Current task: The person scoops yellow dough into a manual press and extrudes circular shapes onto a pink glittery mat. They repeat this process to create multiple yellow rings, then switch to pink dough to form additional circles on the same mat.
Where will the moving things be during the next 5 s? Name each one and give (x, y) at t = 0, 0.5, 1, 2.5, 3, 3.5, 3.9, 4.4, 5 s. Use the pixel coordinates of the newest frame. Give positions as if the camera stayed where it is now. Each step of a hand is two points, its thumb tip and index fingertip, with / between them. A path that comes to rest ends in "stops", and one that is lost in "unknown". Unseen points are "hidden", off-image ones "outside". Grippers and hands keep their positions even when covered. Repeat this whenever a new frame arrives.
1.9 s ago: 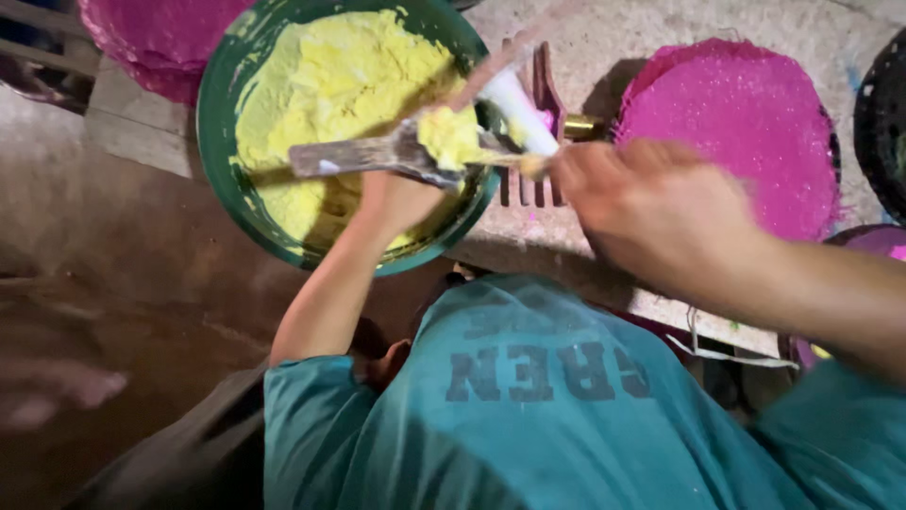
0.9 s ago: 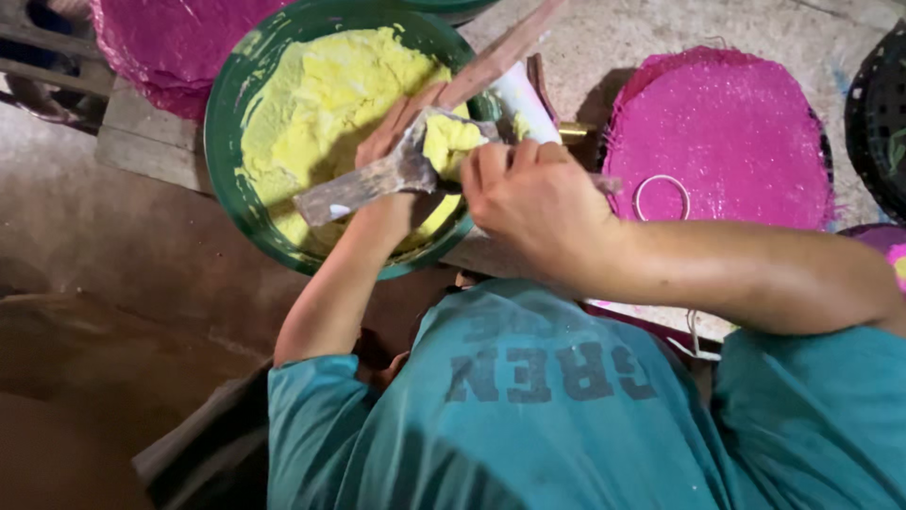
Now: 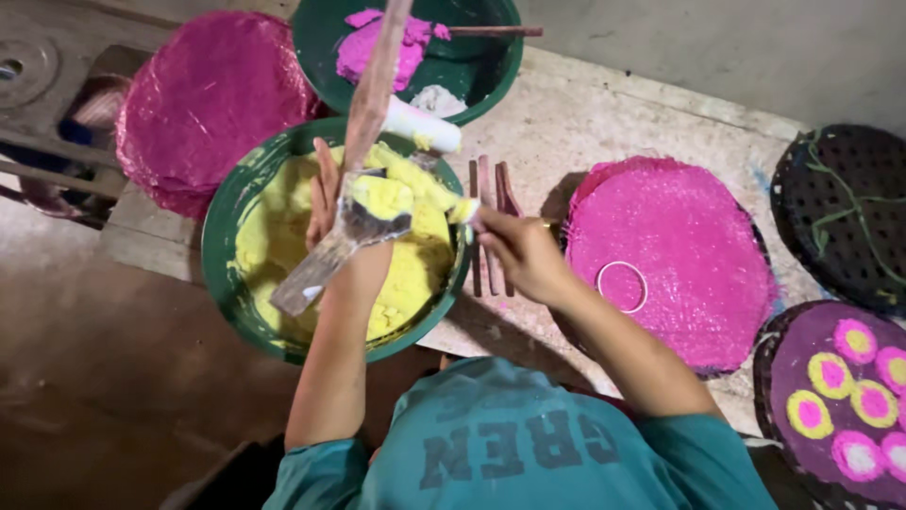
wooden press base with brass barrel: (361, 224) (294, 244) (521, 285) (655, 325) (620, 299) (627, 294) (613, 301) (738, 321) (769, 335)
wooden press handle with white plunger: (371, 102) (283, 156) (650, 218) (726, 309) (658, 282) (663, 279) (642, 284) (808, 331) (836, 364)
wooden-handled dough knife: (462, 210) (445, 304) (421, 257) stops
thin white guide ring: (621, 286) (621, 286) (621, 286) (621, 286) (621, 286) (621, 286) (621, 286) (604, 311) (587, 254)
left hand: (389, 197)/(353, 153) (332, 235)/(307, 202) (535, 328)/(554, 298) (615, 238)/(651, 221) (554, 213)/(582, 210) (570, 206)/(591, 208) (564, 204)/(582, 210) (598, 339)/(609, 264) (586, 269)/(569, 210)
right hand: (486, 241)/(473, 213) (462, 324)/(438, 301) (699, 223)/(676, 155) (757, 344)/(698, 366) (698, 305)/(662, 340) (693, 307)/(686, 336) (675, 314)/(659, 353) (846, 383)/(754, 381) (855, 416)/(750, 382)

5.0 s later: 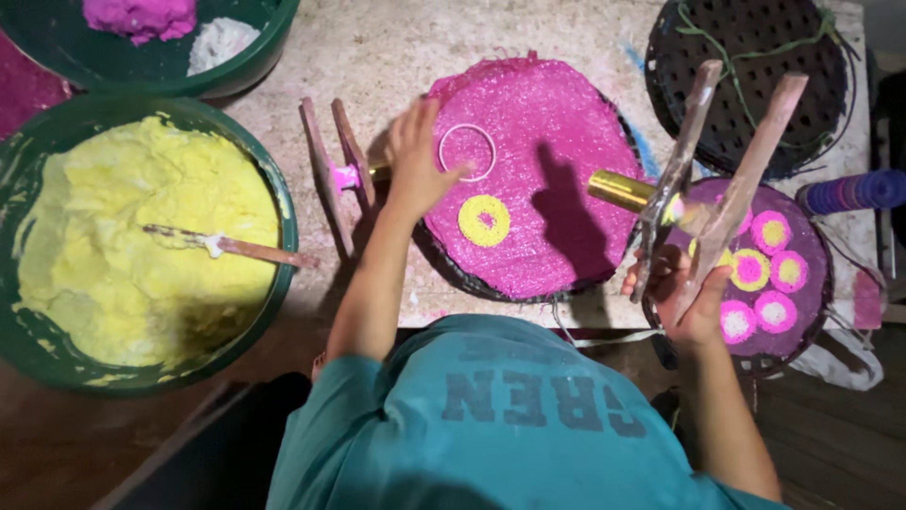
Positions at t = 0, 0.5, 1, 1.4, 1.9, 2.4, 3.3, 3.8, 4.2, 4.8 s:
wooden press base with brass barrel: (660, 203) (662, 198) (650, 195) (629, 191) (604, 187) (563, 187) (480, 187) (463, 185) (493, 184) (549, 129)
wooden press handle with white plunger: (725, 220) (730, 209) (712, 210) (690, 200) (659, 198) (620, 194) (504, 156) (485, 166) (518, 164) (592, 143)
thin white guide ring: (466, 153) (481, 171) (482, 181) (491, 193) (491, 193) (489, 198) (484, 201) (480, 204) (480, 204) (484, 198)
left hand: (468, 173)/(428, 107) (440, 191)/(412, 160) (477, 212)/(478, 204) (460, 199)/(427, 157) (449, 205)/(403, 168) (478, 218)/(483, 191) (366, 115)/(394, 117) (361, 113)/(386, 120) (398, 109)/(422, 115) (489, 198)/(467, 132)
right hand: (739, 273)/(647, 255) (732, 268)/(640, 250) (720, 265)/(636, 247) (705, 253)/(634, 237) (684, 244)/(618, 235) (659, 236)/(601, 247) (537, 177)/(549, 219) (521, 178)/(533, 193) (553, 168)/(567, 203) (625, 179)/(590, 185)

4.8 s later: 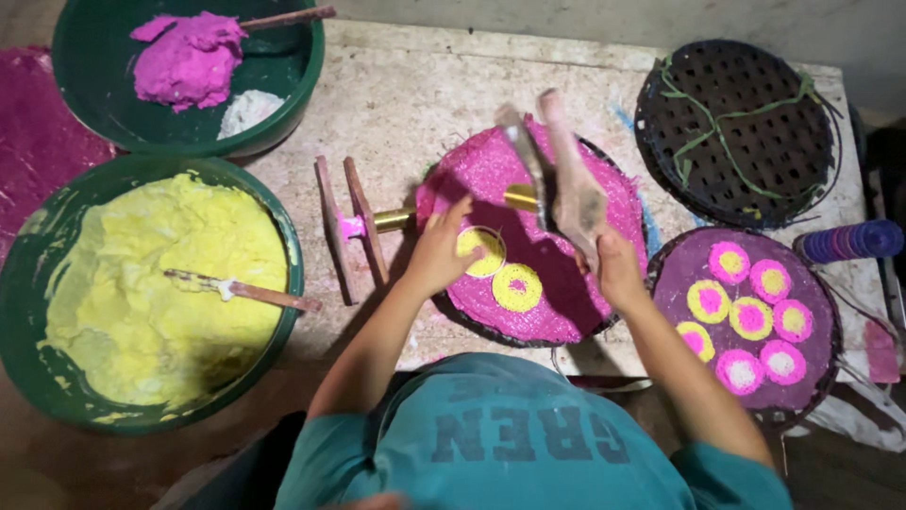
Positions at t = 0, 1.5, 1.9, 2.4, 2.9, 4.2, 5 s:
wooden press base with brass barrel: (538, 191) (652, 244) (642, 244) (606, 241) (484, 252) (514, 234) (538, 241)
wooden press handle with white plunger: (578, 203) (688, 264) (677, 261) (640, 252) (501, 220) (532, 219) (565, 229)
thin white guide ring: (480, 252) (479, 193) (479, 196) (472, 249) (466, 262) (462, 255) (431, 197)
left hand: (485, 253)/(464, 194) (278, 237)/(236, 219) (462, 192)/(451, 181) (457, 244)/(445, 234) (381, 169)/(417, 179) (428, 201)/(441, 182) (487, 283)/(488, 188)
right hand: (609, 234)/(578, 240) (697, 304)/(644, 278) (683, 303)/(625, 283) (656, 298)/(603, 297) (542, 226)/(555, 273) (578, 224)/(584, 252) (576, 289)/(567, 288)

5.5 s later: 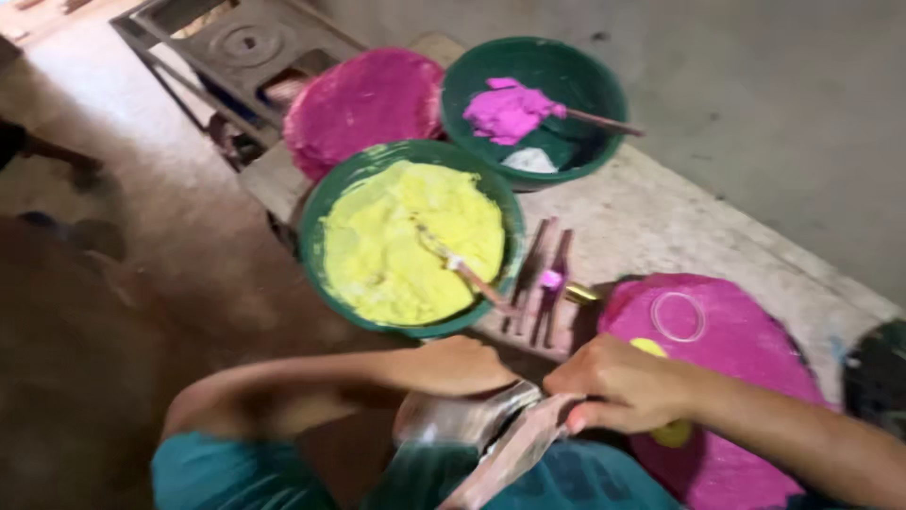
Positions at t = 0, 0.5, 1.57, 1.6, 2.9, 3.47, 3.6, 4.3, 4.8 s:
wooden press base with brass barrel: (467, 422) (322, 259) (299, 210) (300, 210) (385, 221) (363, 221) (379, 214) (388, 217) (362, 182)
wooden press handle with white plunger: (521, 446) (470, 251) (286, 148) (286, 148) (420, 171) (409, 159) (420, 157) (431, 167) (375, 105)
wooden-handled dough knife: (456, 264) (456, 264) (411, 184) (411, 186) (456, 220) (443, 212) (415, 211) (413, 208) (423, 225)
left hand: (483, 389)/(504, 364) (328, 281)/(357, 261) (327, 198)/(308, 182) (327, 197)/(308, 181) (404, 237)/(408, 194) (397, 221)/(380, 156) (407, 222)/(393, 155) (414, 208)/(406, 163) (386, 168)/(358, 129)
right hand: (573, 433)/(569, 398) (513, 233)/(508, 208) (425, 183)/(411, 175) (425, 183)/(413, 176) (499, 234)/(488, 221) (476, 227)/(472, 217) (437, 214)/(435, 207) (441, 216)/(436, 198) (438, 242)/(432, 216)

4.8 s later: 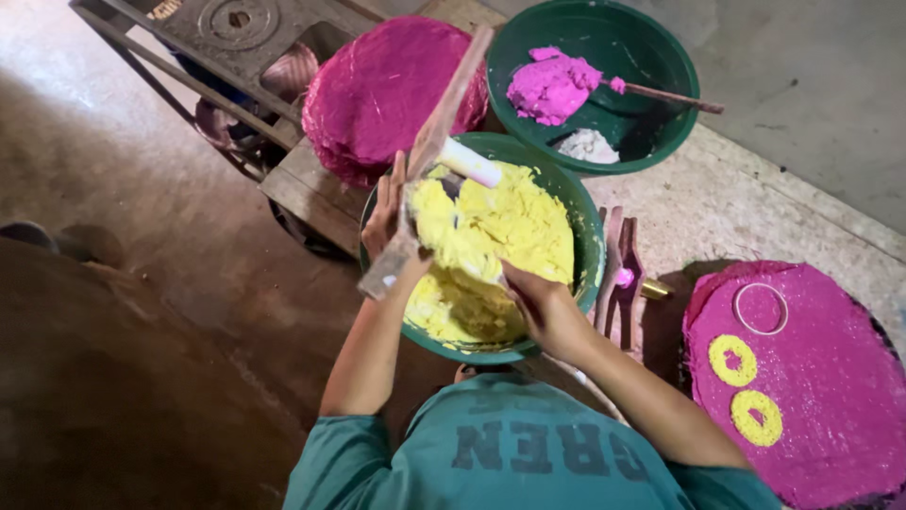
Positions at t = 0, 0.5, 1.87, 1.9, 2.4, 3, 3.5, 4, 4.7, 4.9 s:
wooden press base with brass barrel: (418, 227) (418, 181) (822, 426) (836, 431) outside (901, 434) (860, 420) (806, 415) (767, 377) (783, 373)
wooden press handle with white plunger: (429, 142) (423, 122) outside outside outside outside outside (885, 425) (813, 377) (832, 377)
wooden-handled dough knife: (493, 275) (498, 271) (609, 267) stops
thin white guide ring: (762, 307) (762, 307) (762, 307) (762, 307) (762, 307) (759, 358) (731, 373) stops
round tray with pink glittery mat: (796, 380) (796, 380) (796, 380) (796, 380) (792, 375) (829, 372) (777, 378) (886, 378) stops
wooden press with pink dough: (624, 278) (624, 278) (624, 278) (624, 278) (624, 278) (624, 278) (627, 283) (722, 282) stops
left hand: (444, 210)/(410, 168) (446, 182)/(402, 141) (777, 394)/(810, 363) (772, 370)/(806, 337) (698, 342)/(700, 297) (734, 381)/(749, 369) (666, 364)/(667, 316) (793, 284)/(866, 287) (727, 271)/(743, 275) (738, 266)/(763, 276)
right hand: (511, 293)/(503, 265) (520, 288)/(514, 268) outside/(822, 483) outside/(827, 486) outside/(897, 479) outside/(861, 477) outside/(841, 471) (887, 467)/(800, 473) (846, 414)/(811, 469) (858, 412)/(839, 461)

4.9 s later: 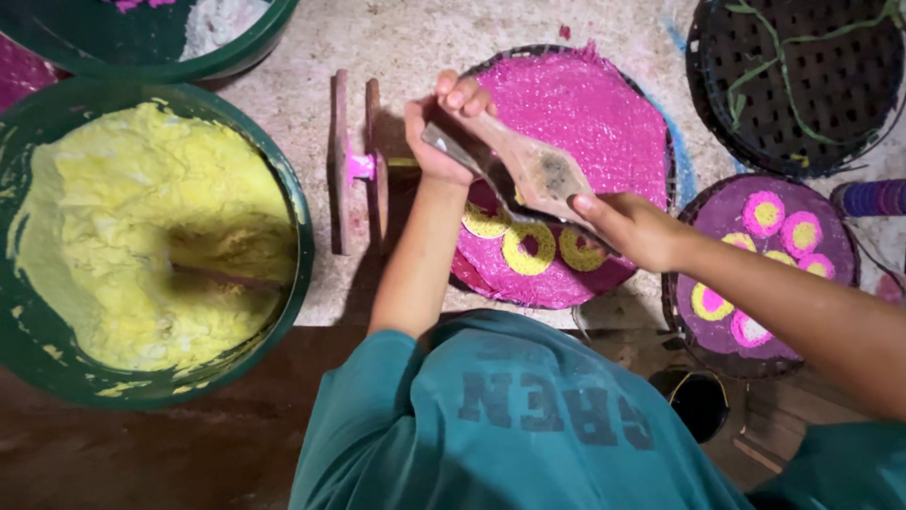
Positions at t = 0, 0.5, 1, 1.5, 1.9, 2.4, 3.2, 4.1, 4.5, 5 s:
wooden press base with brass barrel: (510, 195) (490, 207) (605, 188) (631, 185) (587, 176) (497, 148) (484, 136) (703, 215) (635, 252) (406, 466)
wooden press handle with white plunger: (549, 174) (525, 187) (664, 183) (688, 190) (638, 169) (522, 117) (513, 115) (741, 226) (686, 257) (475, 473)
thin white guide ring: (484, 211) (484, 211) (488, 208) (489, 140) (494, 145) (489, 158) (489, 158) (503, 114) (494, 80) (494, 80)
left hand: (414, 99)/(441, 98) (396, 100)/(422, 104) (487, 245)/(496, 158) (487, 173)/(488, 89) (506, 141)/(487, 77) (368, 31)/(413, 52) (384, 20)/(416, 48) (519, 152)/(495, 62) (601, 296)/(675, 200) (412, 422)/(429, 394)
right hand: (580, 197)/(593, 240) (559, 211)/(562, 248) (700, 233)/(634, 238) (725, 241)/(638, 229) (673, 216)/(606, 238) (557, 134)/(566, 188) (542, 136)/(548, 172) (747, 277)/(672, 261) (665, 333)/(666, 299) (518, 507)/(530, 419)

